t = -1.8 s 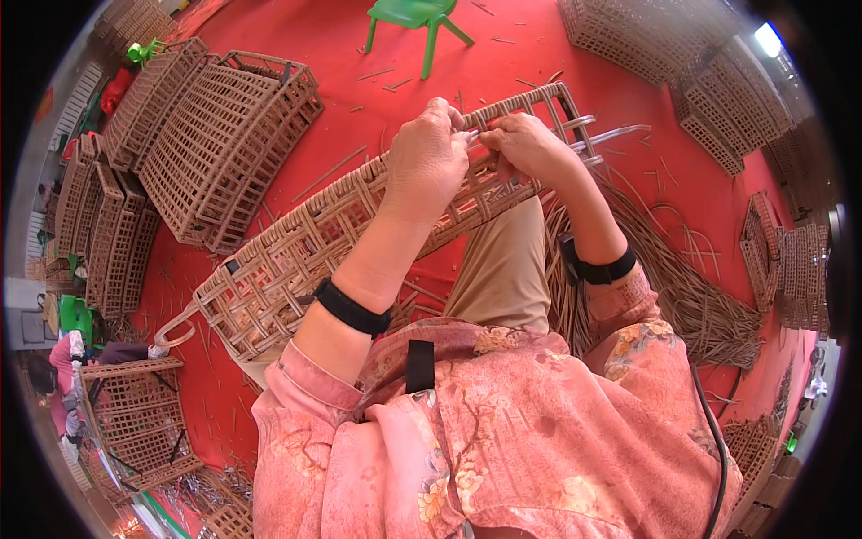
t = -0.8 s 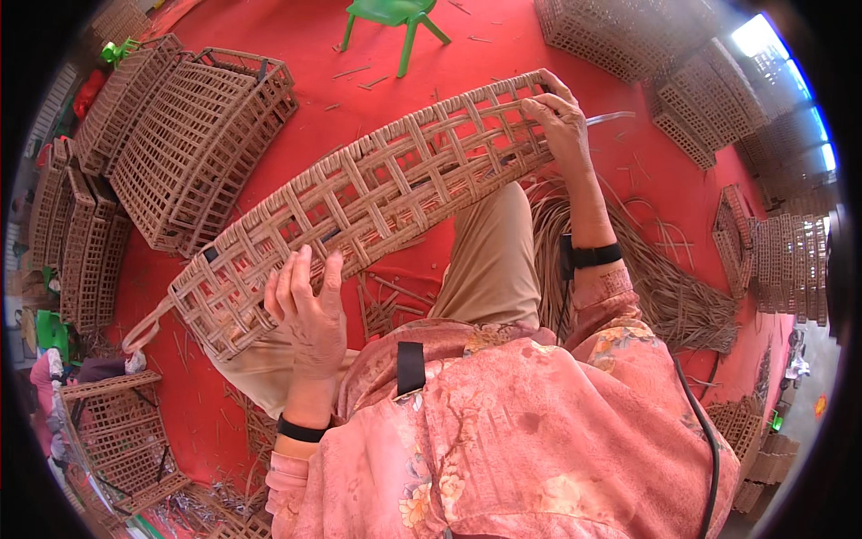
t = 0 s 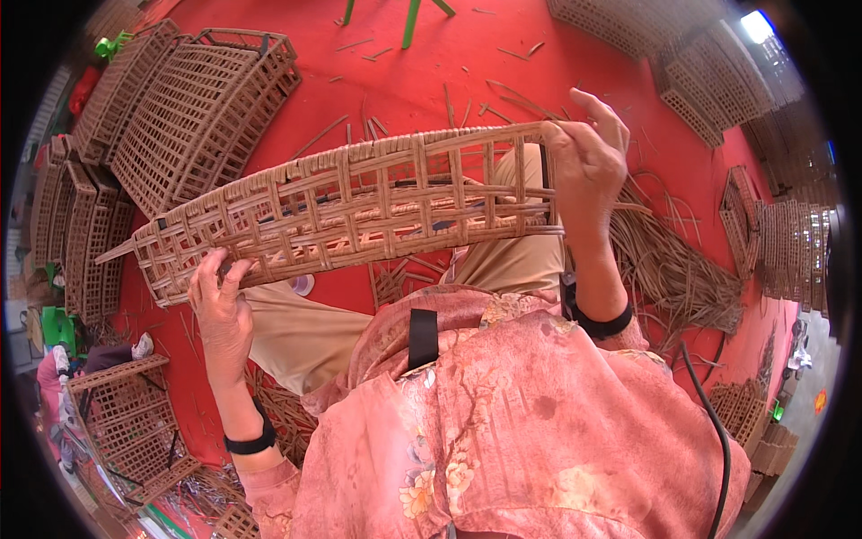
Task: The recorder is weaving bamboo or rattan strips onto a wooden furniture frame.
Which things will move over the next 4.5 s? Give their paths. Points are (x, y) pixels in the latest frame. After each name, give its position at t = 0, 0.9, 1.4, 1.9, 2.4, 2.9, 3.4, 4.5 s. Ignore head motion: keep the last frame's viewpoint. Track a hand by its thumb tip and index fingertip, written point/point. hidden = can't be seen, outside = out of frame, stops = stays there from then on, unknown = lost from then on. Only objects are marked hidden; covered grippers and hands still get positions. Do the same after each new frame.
woven rattan basket frame with loose strip ends: (353, 209) (349, 216) (372, 208) (371, 213) (306, 226) (305, 229) (319, 246) (310, 216)
long rattan strip with metal tip: hidden (578, 205) (539, 173) (522, 168) (539, 166) (553, 164) (603, 137) (583, 136)
left hand: (229, 295)/(241, 265) (448, 185)/(441, 180) (526, 169)/(527, 163) (498, 166)/(491, 161) (536, 168)/(534, 158) (547, 181)/(542, 165) (314, 201)/(299, 181) (152, 247)/(140, 228)
right hand: (546, 128)/(550, 131) (481, 183)/(485, 171) (543, 172)/(547, 177) (526, 181)/(542, 137) (551, 159)/(535, 156) (558, 153)/(549, 150) (667, 146)/(660, 139) (587, 131)/(571, 121)

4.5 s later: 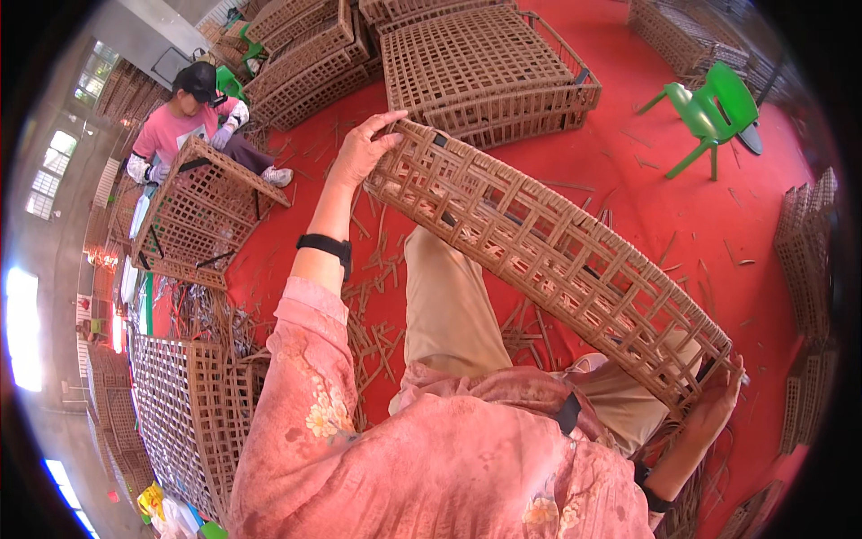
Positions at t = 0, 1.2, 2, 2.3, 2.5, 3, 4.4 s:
woven rattan basket frame with loose strip ends: (555, 256) (605, 290) (605, 295) (607, 297) (605, 295) (608, 295) (625, 295)
long rattan strip with metal tip: (735, 369) (783, 322) (782, 327) (783, 325) (781, 324) (783, 327) (775, 321)
left hand: (403, 136)/(405, 113) (484, 223)/(504, 202) (512, 233)/(532, 209) (511, 228)/(526, 211) (516, 229)/(528, 210) (533, 234)/(550, 212) (617, 264)/(627, 239)
right hand: (741, 368)/(737, 352) (785, 313)/(781, 307) stops

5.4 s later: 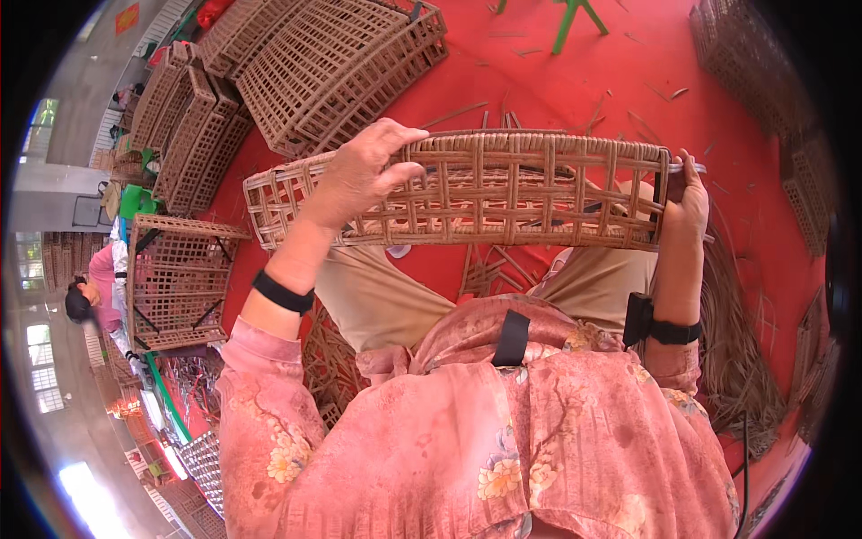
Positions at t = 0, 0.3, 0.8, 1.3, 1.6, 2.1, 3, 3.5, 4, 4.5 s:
woven rattan basket frame with loose strip ends: (471, 189) (466, 190) (471, 188) (478, 189) (479, 187) (485, 187) (493, 189) (502, 188) (513, 187) (478, 188)
long rattan strip with metal tip: (679, 167) (683, 169) (689, 172) (682, 174) (684, 171) (682, 172) (695, 173) (695, 173) (728, 176) (680, 145)
left hand: (417, 166)/(423, 135) (422, 159)/(426, 135) (453, 162)/(471, 130) (450, 159)/(476, 136) (479, 164)/(504, 131) (485, 151)/(499, 138) (523, 148)/(527, 131) (541, 149)/(556, 126) (578, 162)/(587, 136) (598, 156)/(596, 133)
right hand: (688, 156)/(679, 151) (694, 161)/(685, 154) (708, 168)/(696, 159) (701, 170)/(688, 161) (700, 169)/(688, 161) (697, 167)/(685, 157) (703, 172)/(690, 158) (701, 170)/(687, 157) (705, 165)/(691, 151) (689, 135)/(678, 128)

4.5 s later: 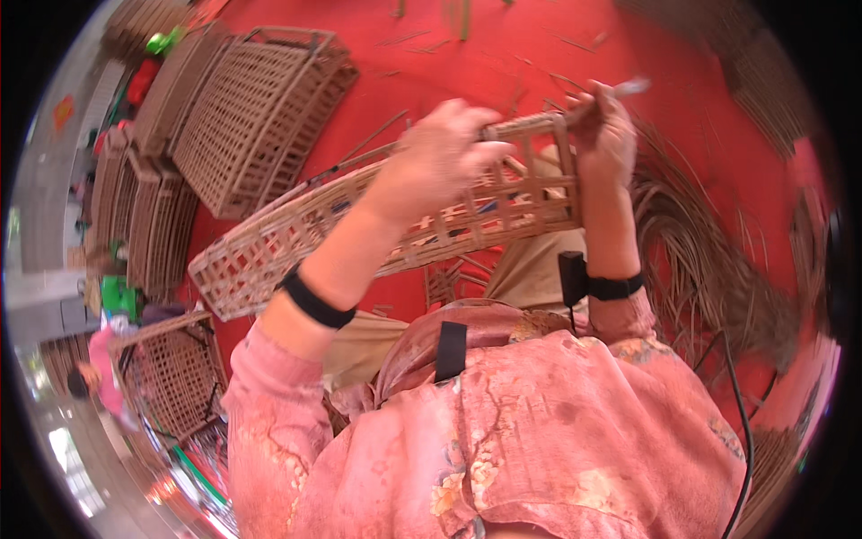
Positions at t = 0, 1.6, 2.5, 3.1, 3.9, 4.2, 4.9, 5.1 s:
woven rattan basket frame with loose strip ends: (391, 216) (318, 233) (340, 208) (349, 234) (379, 210) (362, 210) (379, 141) (372, 128)
long rattan strip with metal tip: (593, 104) (517, 141) (517, 141) (517, 141) hidden hidden hidden hidden
left hand: (498, 148)/(493, 122) (257, 219)/(257, 199) (247, 232)/(249, 224) (258, 261)/(256, 250) (236, 272)/(255, 251) (249, 259)/(248, 241) (257, 173)/(242, 170) (243, 176)/(233, 171)
right hand: (606, 89)/(592, 84) (299, 195)/(300, 173) (334, 153)/(336, 139) (320, 205)/(318, 187) (289, 238)/(308, 218) (281, 234)/(273, 210) (521, 53)/(520, 49) (515, 20)/(506, 32)

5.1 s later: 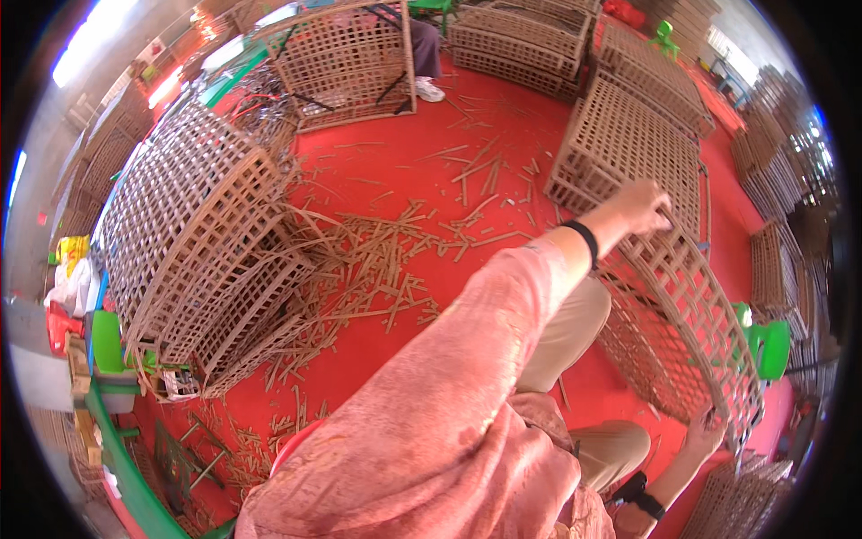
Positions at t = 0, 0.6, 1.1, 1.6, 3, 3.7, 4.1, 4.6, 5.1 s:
woven rattan basket frame with loose strip ends: (673, 330) (592, 250) (471, 302) (448, 277) (479, 265) (541, 294) (583, 247) (331, 17) (151, 223)
left hand: (669, 232)/(665, 213) (408, 206)/(413, 190) (372, 185)/(413, 206) (227, 189)/(234, 190) (500, 244)/(460, 245) (631, 315)/(601, 306) (698, 260)/(687, 252) unknown
right hand: (726, 416)/(716, 408) (725, 352)/(712, 337) (582, 205)/(579, 191) (511, 154)/(524, 167) (624, 260)/(609, 266) (688, 232)/(668, 253) (761, 183)/(735, 200) outside (319, 72)/(324, 105)

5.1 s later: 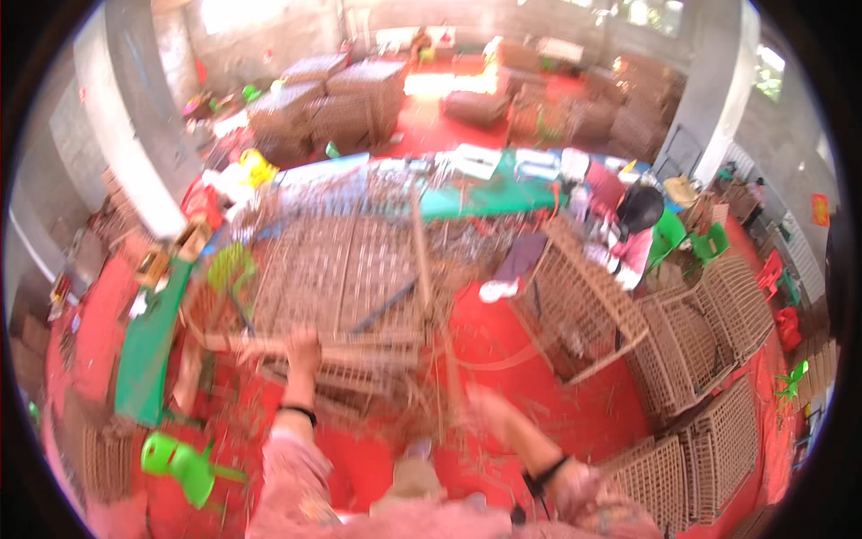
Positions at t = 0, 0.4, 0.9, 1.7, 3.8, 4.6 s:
woven rattan basket frame with loose strip ends: (330, 290) (360, 304) (344, 295) (380, 305) stops
woven rattan basket frame with bare rail: (640, 485) (640, 485) (640, 485) (640, 485) (589, 464) (579, 511)
left hand: (312, 345)/(312, 340) (375, 384)/(373, 376) (348, 358)/(343, 352) outside/(435, 533) (562, 456)/(566, 451) (539, 511)/(545, 503)
right hand: (470, 389)/(459, 400) (536, 489)/(536, 491) (507, 517)/(510, 515) outside outside outside

